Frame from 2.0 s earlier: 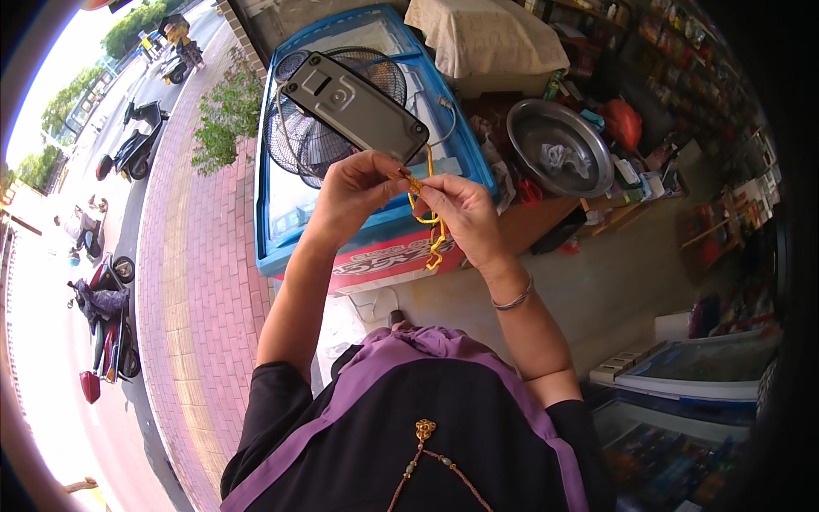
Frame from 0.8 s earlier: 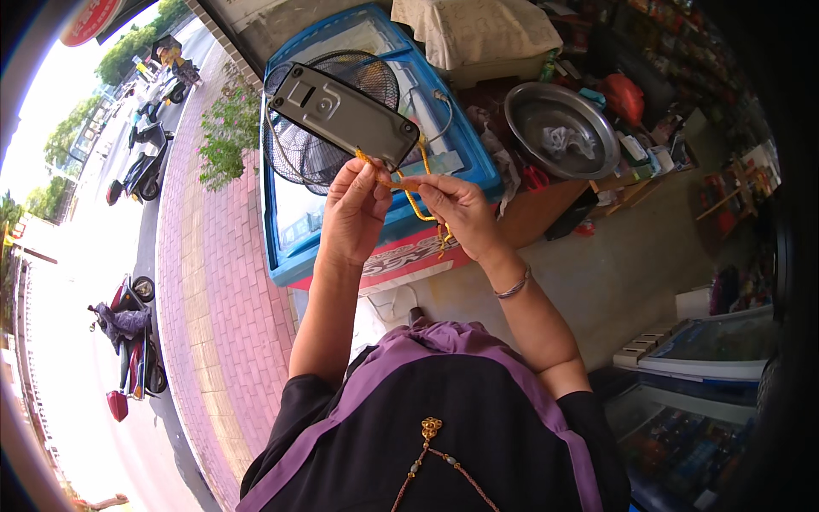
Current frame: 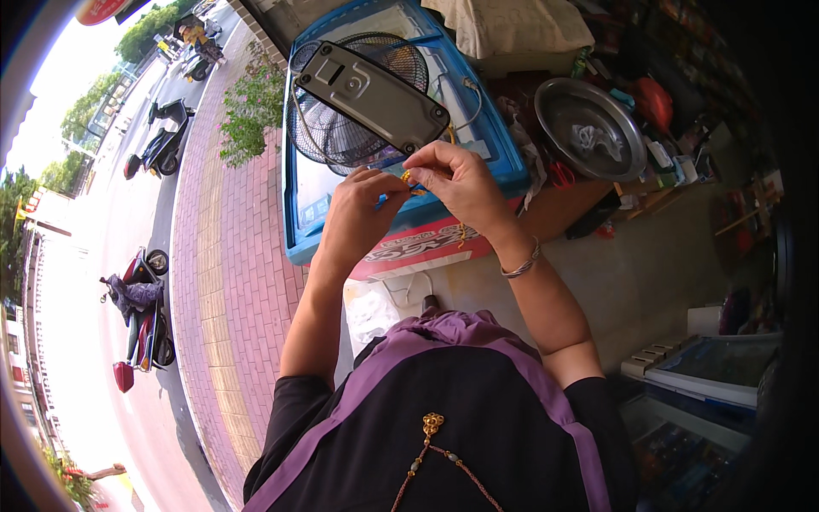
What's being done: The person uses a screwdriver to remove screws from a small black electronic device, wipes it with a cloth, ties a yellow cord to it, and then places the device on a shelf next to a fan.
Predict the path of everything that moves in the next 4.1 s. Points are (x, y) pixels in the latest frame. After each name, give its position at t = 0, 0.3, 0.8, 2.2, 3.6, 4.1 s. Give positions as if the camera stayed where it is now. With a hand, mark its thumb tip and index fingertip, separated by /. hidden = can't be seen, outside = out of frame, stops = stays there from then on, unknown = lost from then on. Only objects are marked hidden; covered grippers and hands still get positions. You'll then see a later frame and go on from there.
yellow cord: (415, 187) (453, 152) (422, 165) (427, 179) (430, 176) (435, 187)
left hand: (407, 196)/(406, 192) (398, 175)/(399, 164) (413, 172)/(415, 167) (406, 174)/(404, 166) (421, 190)/(418, 181) (422, 181)/(426, 175)
right hand: (414, 171)/(408, 167) (404, 177)/(404, 163) (422, 169)/(418, 161) (434, 176)/(431, 169) (436, 180)/(437, 166) (435, 183)/(438, 177)

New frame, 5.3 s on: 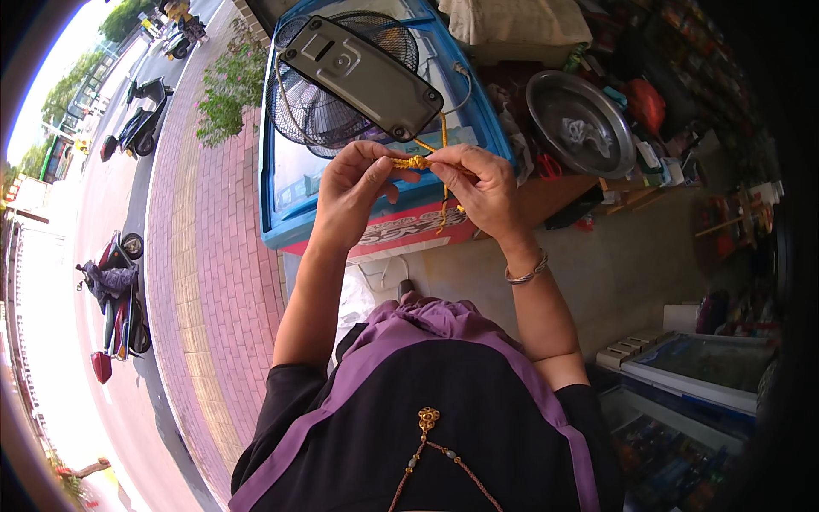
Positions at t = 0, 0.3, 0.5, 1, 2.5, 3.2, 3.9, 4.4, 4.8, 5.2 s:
yellow cord: (418, 163) (412, 177) (429, 175) (432, 166) (437, 181) (431, 156) (456, 173) (459, 178) (446, 181) (434, 174)
left hand: (380, 154)/(393, 154) (400, 146)/(417, 170) (418, 170)/(421, 191) (407, 172)/(420, 200) (430, 188)/(444, 202) (440, 203)/(444, 231) (438, 157)/(459, 168) (439, 159)/(446, 160) (413, 175)/(415, 177) (400, 174)/(397, 176)
right hand: (434, 166)/(434, 160) (425, 180)/(425, 171) (424, 183)/(430, 174) (430, 170)/(437, 167) (467, 174)/(439, 186) (445, 147)/(434, 154) (466, 162)/(447, 161) (527, 177)/(510, 178) (485, 160)/(473, 173) (456, 174)/(444, 195)

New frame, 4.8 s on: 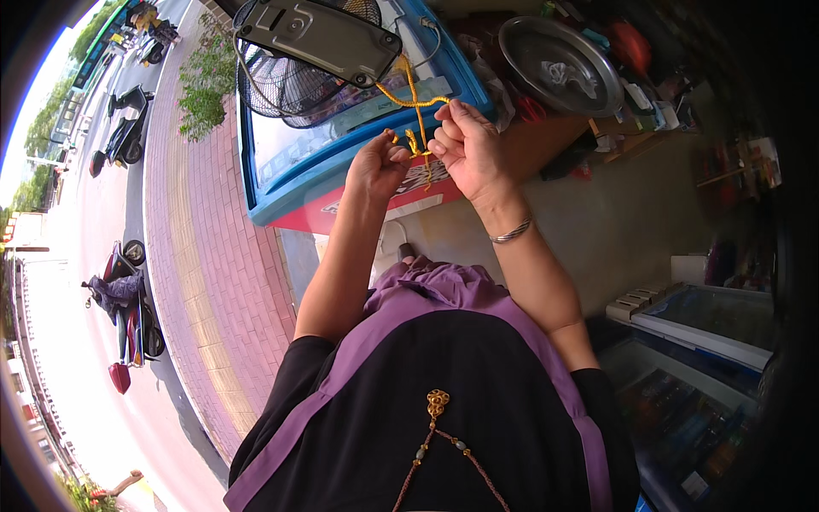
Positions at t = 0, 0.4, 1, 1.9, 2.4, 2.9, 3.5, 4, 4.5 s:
yellow cord: (418, 128) (410, 123) (406, 124) (421, 133) (403, 161) (385, 144) (423, 179) (444, 186) (378, 152)
left hand: (386, 129)/(388, 130) (375, 130)/(372, 133) (372, 121)/(367, 121) (396, 170)/(401, 156) (384, 104)/(384, 91) (394, 102)/(400, 85) (380, 96)/(400, 98) (399, 119)/(416, 115) (344, 144)/(361, 134)
right hand: (454, 101)/(443, 114) (425, 118)/(415, 140) (410, 113)/(402, 133) (421, 143)/(411, 135) (445, 183)/(443, 164) (394, 166)/(393, 152) (446, 211)/(449, 212) (488, 232)/(490, 221) (277, 68)/outside

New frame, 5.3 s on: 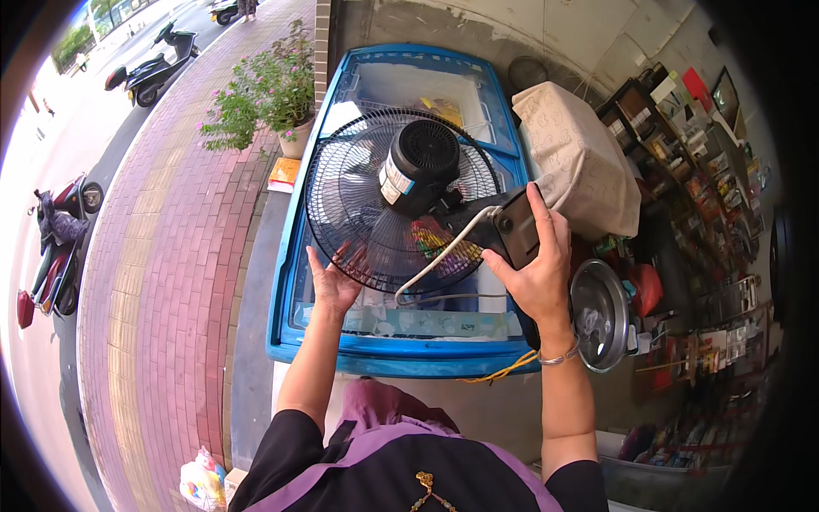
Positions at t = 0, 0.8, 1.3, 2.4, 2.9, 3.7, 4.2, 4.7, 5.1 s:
black electric wall fan: (422, 205) (477, 224) (722, 430) (756, 386) (751, 365) (742, 317) (738, 295) (735, 266) (733, 259)
yellow cord: (505, 370) (509, 391) (644, 509) (702, 444) (696, 415) (714, 369) (718, 337) (723, 305) (722, 292)
left hand: (306, 248)/(350, 240) (315, 281)/(344, 240) (650, 500)/(707, 318) unknown
right hand: (491, 254)/(531, 187) (563, 369)/(634, 315) unknown

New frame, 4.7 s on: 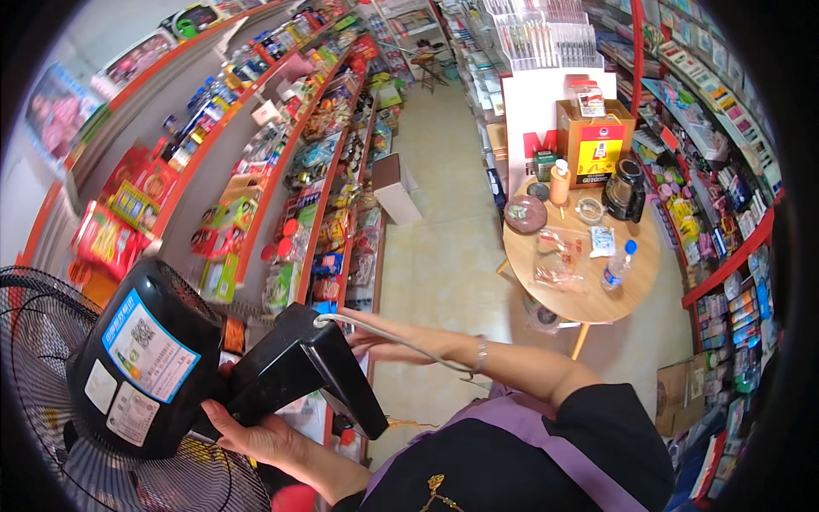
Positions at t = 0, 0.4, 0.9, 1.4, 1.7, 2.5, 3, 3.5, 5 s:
black electric wall fan: (160, 390) (223, 171) (288, 75) (332, 34) (342, 29) (352, 21) (354, 25) (365, 26) (352, 23)
yellow cord: (407, 422) (358, 228) (358, 112) (382, 62) (389, 51) (388, 36) (391, 39) (396, 40) (397, 33)
left hand: (206, 405)/(203, 375) (252, 181)/(245, 180) (300, 81)/(299, 81) (342, 38)/(338, 41) (351, 32)/(348, 35) (358, 23)/(355, 26) (358, 26)/(356, 29) (370, 25)/(367, 29) (361, 25)/(358, 29)
right hand: (367, 354)/(345, 315) (459, 216)/(455, 218) (401, 117)/(398, 118) (444, 91)/(442, 92) (409, 59)/(408, 61) (421, 55)/(421, 57) (428, 65)/(428, 67) (436, 73)/(437, 76) (419, 17)/(420, 18)

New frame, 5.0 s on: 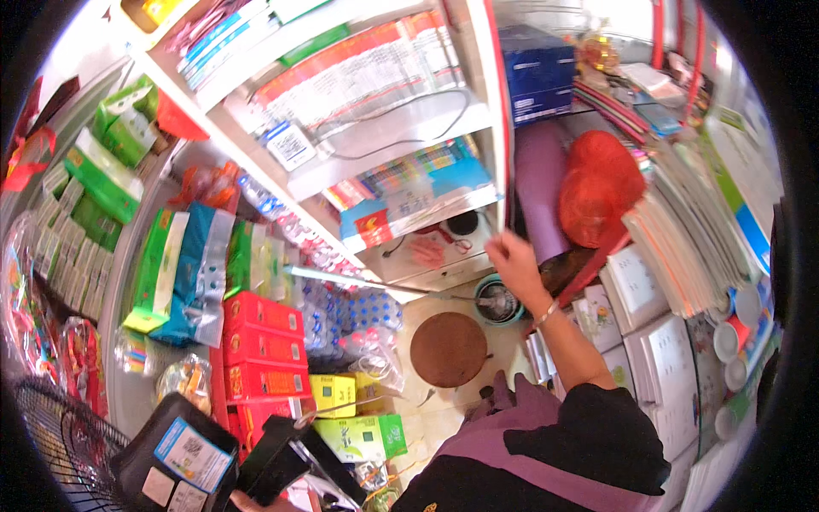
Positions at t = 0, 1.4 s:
black electric wall fan: (179, 467) (209, 319)
yellow cord: (397, 399) (402, 475)
left hand: (228, 487)/(228, 481) (257, 343)/(229, 335)
right hand: (488, 245)/(491, 247) (292, 414)/(253, 357)

